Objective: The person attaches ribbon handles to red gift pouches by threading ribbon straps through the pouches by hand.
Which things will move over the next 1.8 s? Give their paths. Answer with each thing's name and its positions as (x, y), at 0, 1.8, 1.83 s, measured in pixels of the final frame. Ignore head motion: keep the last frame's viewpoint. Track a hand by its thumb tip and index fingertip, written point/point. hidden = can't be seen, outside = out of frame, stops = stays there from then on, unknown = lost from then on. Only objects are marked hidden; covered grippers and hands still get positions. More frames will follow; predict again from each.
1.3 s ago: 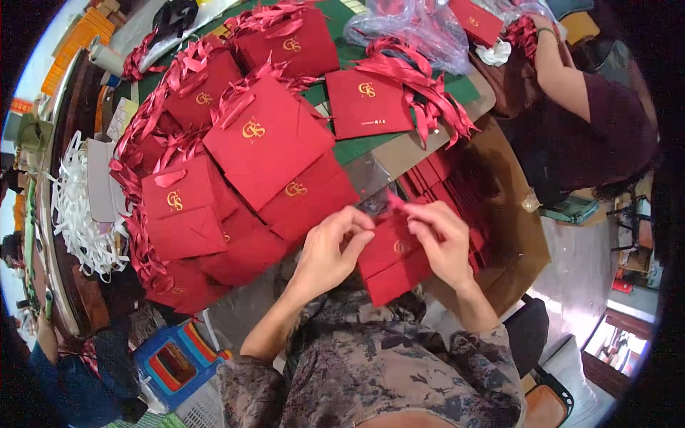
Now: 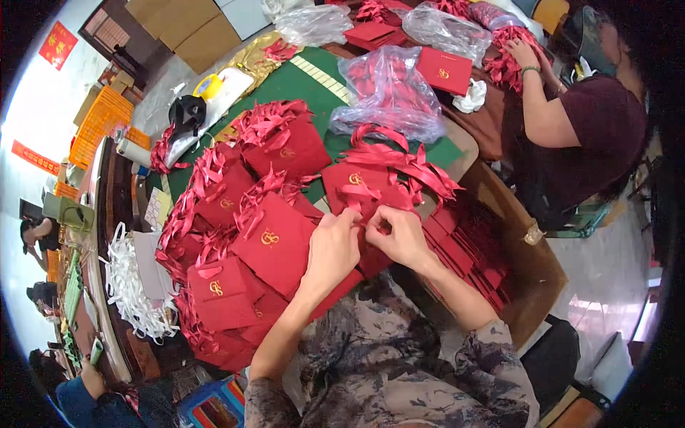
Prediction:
red gift pouch with gold logo: (370, 246) (395, 253) (395, 253)
red ribbon strap: (363, 200) (394, 224) (393, 223)
left hand: (353, 227)/(356, 219) (386, 222)/(375, 217) (385, 220)/(374, 216)
right hand: (370, 230)/(376, 226) (385, 202)/(385, 205) (386, 203)/(386, 207)

